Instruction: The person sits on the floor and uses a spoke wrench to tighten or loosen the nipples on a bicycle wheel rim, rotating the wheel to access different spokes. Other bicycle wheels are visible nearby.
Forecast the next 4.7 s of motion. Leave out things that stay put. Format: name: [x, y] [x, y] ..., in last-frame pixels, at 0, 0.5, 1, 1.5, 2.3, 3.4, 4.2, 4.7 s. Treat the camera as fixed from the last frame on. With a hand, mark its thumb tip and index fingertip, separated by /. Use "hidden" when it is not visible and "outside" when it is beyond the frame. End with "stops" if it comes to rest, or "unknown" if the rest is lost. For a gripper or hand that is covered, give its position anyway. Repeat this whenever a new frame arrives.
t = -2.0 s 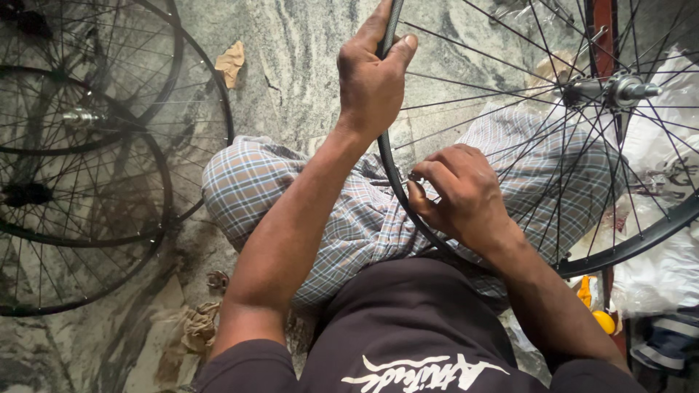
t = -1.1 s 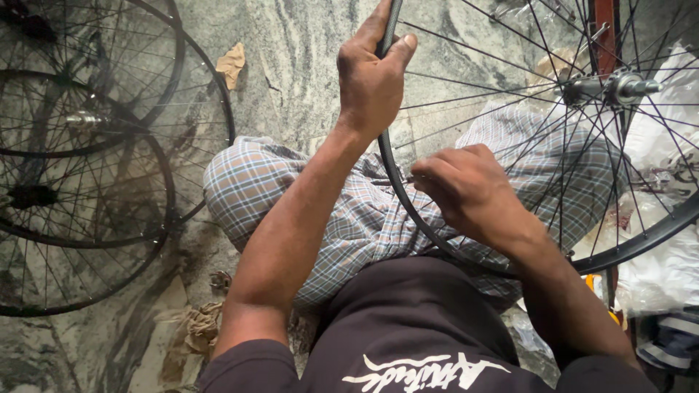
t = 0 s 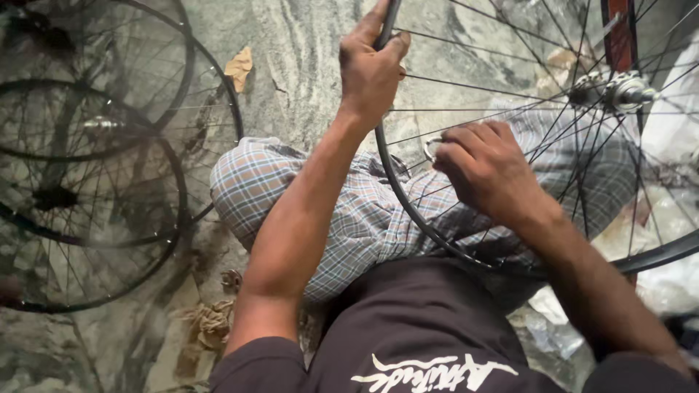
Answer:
small metal spoke wrench: [433, 150] [423, 172] [416, 171] [407, 167] stops
left hand: [407, 36]/outside [416, 31]/outside [413, 27]/outside [406, 33]/outside [410, 28]/[401, 2] [410, 25]/[402, 2] [408, 29]/outside [406, 28]/outside
right hand: [439, 169]/[442, 158] [418, 181]/[412, 158] [431, 175]/[420, 156] [423, 181]/[414, 162] [418, 185]/[408, 163] [413, 181]/[404, 158] [417, 186]/[414, 172] [422, 193]/[411, 163]

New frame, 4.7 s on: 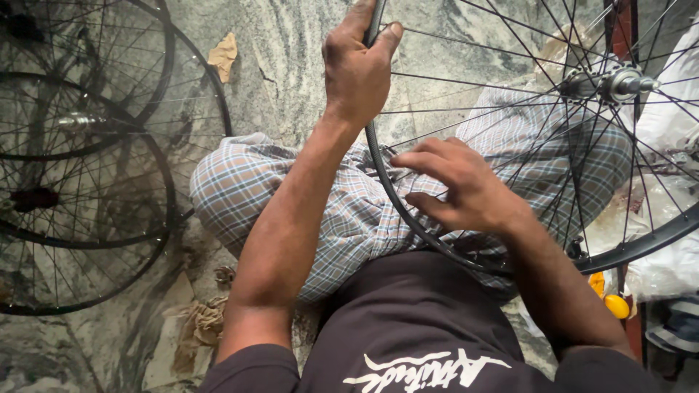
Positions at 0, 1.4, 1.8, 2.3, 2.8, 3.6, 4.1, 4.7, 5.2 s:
black bicycle wheel with silver hub: [601, 85] [597, 86] [595, 87] [596, 86] [593, 86] [582, 95] [586, 96] [561, 80] [569, 80]
small metal spoke wrench: [401, 171] [410, 170] [404, 172] [408, 167] [391, 150] [409, 177] [414, 182] stops
left hand: [395, 26]/outside [396, 28]/outside [395, 25]/outside [396, 26]/outside [397, 27]/outside [398, 29]/outside [398, 36]/[392, 1] [383, 34]/outside [385, 28]/outside
right hand: [413, 198]/[401, 168] [413, 179]/[420, 165] [403, 181]/[408, 168] [409, 178]/[410, 164] [393, 152]/[394, 142] [422, 208]/[416, 188] [424, 209]/[418, 187] [425, 202]/[417, 183] [414, 192]/[412, 175]

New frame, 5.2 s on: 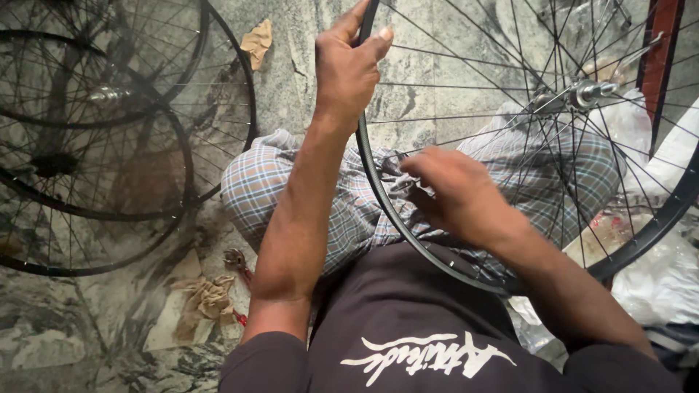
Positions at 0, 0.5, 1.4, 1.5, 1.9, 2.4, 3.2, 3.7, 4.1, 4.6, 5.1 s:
small metal spoke wrench: [405, 179] [390, 176] [394, 183] [396, 185] [404, 174] [397, 182] [395, 183] [392, 179] [399, 177] [395, 190] [399, 173]
left hand: [391, 30]/outside [395, 30]/outside [392, 30]/outside [391, 26]/outside [391, 28]/outside [398, 28]/outside [397, 25]/outside [398, 29]/outside [393, 29]/outside [401, 18]/outside [393, 27]/outside
right hand: [404, 193]/[402, 177] [405, 184]/[393, 165] [401, 206]/[389, 181] [405, 209]/[406, 194] [407, 188]/[417, 176] [396, 193]/[405, 180] [404, 198]/[396, 180] [396, 190]/[391, 174] [402, 199]/[399, 176] [402, 213]/[396, 184] [409, 182]/[398, 167]

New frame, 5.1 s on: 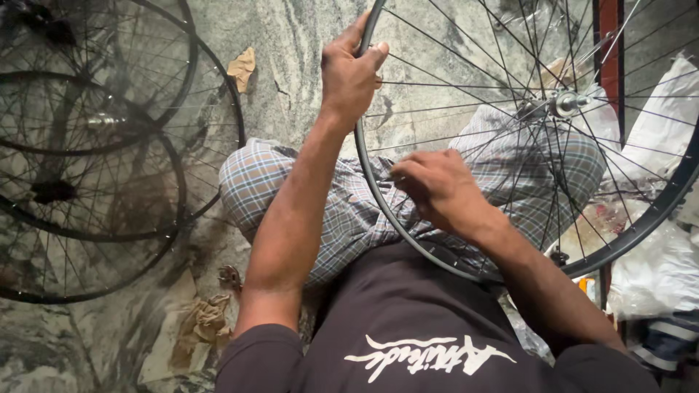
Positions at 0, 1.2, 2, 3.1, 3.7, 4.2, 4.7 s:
black bicycle wheel with silver hub: [548, 107] [555, 104] [564, 105] [568, 112] [568, 122] [569, 121] [556, 122]
small metal spoke wrench: [396, 178] [407, 181] [406, 186] [403, 188] [419, 179] [402, 187] [404, 197]
left hand: [382, 45]/[366, 8] [389, 46]/[371, 7] [392, 49]/[378, 9] [404, 52]/[389, 6] [405, 56]/[394, 14] [409, 57]/[394, 21] [407, 53]/[387, 19]
right hand: [407, 186]/[396, 172] [406, 196]/[404, 175] [403, 193]/[400, 168] [409, 192]/[404, 180] [427, 187]/[422, 172] [407, 196]/[403, 181] [411, 221]/[404, 194]

